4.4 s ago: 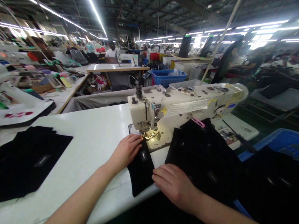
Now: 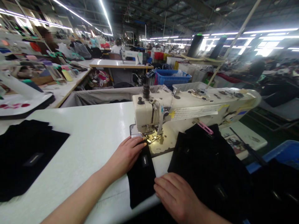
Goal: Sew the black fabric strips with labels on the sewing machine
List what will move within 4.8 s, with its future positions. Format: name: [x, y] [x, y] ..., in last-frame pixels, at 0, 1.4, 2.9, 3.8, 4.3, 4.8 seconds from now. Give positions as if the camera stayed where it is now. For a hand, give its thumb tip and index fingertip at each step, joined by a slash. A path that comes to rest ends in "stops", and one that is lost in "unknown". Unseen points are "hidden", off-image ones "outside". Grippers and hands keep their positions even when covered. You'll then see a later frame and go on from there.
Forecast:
black fabric piece with label: [141, 175] [141, 174] [141, 164] [140, 161] [139, 155] [138, 151]
left hand: [139, 150]/[147, 146] [141, 149]/[146, 143] [140, 205]/[157, 190] [139, 198]/[155, 186] [136, 193]/[153, 179] [136, 182]/[152, 172]
right hand: [160, 195]/[153, 188] [160, 194]/[153, 188] [163, 201]/[155, 190] [160, 194]/[152, 186] [156, 187]/[151, 181] [154, 178]/[151, 176]

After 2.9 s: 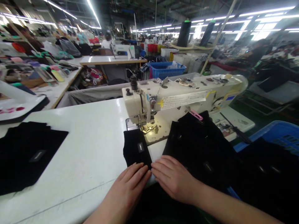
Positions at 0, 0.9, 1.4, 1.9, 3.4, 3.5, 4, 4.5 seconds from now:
black fabric piece with label: [137, 152] [136, 149] [135, 145] [134, 141] [129, 128] [129, 128] [127, 122] [126, 121]
left hand: [138, 185]/[153, 172] [136, 179]/[151, 169] [134, 176]/[149, 164] [133, 168]/[147, 158] [135, 146]/[143, 141] [135, 144]/[143, 140] [134, 138]/[141, 135] [134, 136]/[141, 132]
right hand: [157, 179]/[150, 172] [154, 174]/[148, 169] [151, 169]/[147, 165] [149, 162]/[147, 161] [146, 142]/[144, 141] [146, 141]/[143, 140] [145, 142]/[143, 139] [142, 161]/[138, 158]

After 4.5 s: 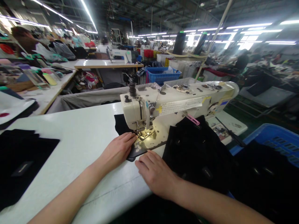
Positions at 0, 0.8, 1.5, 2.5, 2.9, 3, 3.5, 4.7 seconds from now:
black fabric piece with label: [123, 127] [123, 127] [118, 144] [120, 152] [122, 174] [118, 180] [116, 185] [118, 185]
left hand: [132, 143]/[139, 138] [132, 143]/[139, 138] [128, 167]/[131, 153] [114, 144]/[111, 146] [108, 149]/[112, 145] [110, 149]/[113, 146] [109, 153]/[107, 156] [92, 171]/[96, 172]
right hand: [140, 169]/[137, 166] [140, 170]/[136, 166] [142, 171]/[135, 167] [142, 165]/[136, 154] [133, 179]/[132, 174] [134, 183]/[132, 179] [136, 183]/[137, 180] [140, 166]/[142, 168]

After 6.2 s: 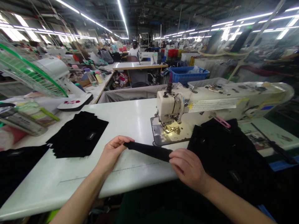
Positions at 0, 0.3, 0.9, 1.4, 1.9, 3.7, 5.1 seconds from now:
black fabric piece with label: [149, 151] [144, 158] [147, 158] [145, 155] [143, 155] hidden hidden
long thin black rod tool: [271, 143] [271, 143] [271, 143] [271, 143] [271, 143] [271, 143] [285, 137]
left hand: [131, 142]/[128, 142] [132, 138]/[131, 139] [132, 139]/[134, 134] [131, 140]/[132, 130] [128, 137]/[130, 129] [146, 132]/[148, 131] [160, 128]/[162, 129]
right hand: [174, 161]/[169, 163] [164, 159]/[164, 158] [160, 162]/[161, 161] [160, 167]/[160, 163] [157, 169]/[158, 164] [234, 124]/[227, 122] [247, 139]/[232, 133]

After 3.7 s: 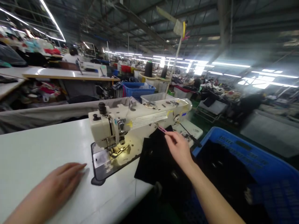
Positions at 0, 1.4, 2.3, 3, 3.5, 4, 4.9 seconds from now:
long thin black rod tool: [190, 135] [186, 141] [44, 199] [38, 205] [41, 205] outside [25, 218]
left hand: [79, 174]/[84, 170] [102, 159]/[106, 160] [81, 155]/[84, 153] stops
right hand: [167, 135]/[164, 133] [171, 148]/[166, 144] [83, 179]/[83, 180] [81, 180]/[82, 181] [82, 179]/[84, 181] [67, 191]/[72, 191] [71, 210]/[81, 209]

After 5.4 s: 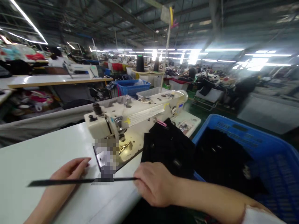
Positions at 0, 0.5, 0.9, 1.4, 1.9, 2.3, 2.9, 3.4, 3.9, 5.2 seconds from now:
black fabric piece with label: hidden hidden hidden hidden [161, 155] [143, 171] [114, 198] [113, 200] [117, 198] [115, 190]
long thin black rod tool: [105, 180] [196, 132] [187, 128] stops
left hand: [91, 160]/[91, 161] [126, 164]/[127, 167] [135, 161]/[138, 158] [142, 159]/[144, 156] [149, 158]/[159, 159] [135, 166]/[135, 160] [108, 166]/[107, 167] [112, 158]/[112, 161] [115, 168]/[119, 163] [113, 162]/[118, 156]
right hand: [134, 184]/[133, 184] [194, 132]/[194, 135] [185, 129]/[186, 129] [178, 141]/[172, 137] [170, 144]/[165, 139] [160, 171]/[155, 153] [129, 200]/[133, 205] [128, 204]/[132, 222] [134, 214]/[137, 203] [135, 195]/[129, 194]

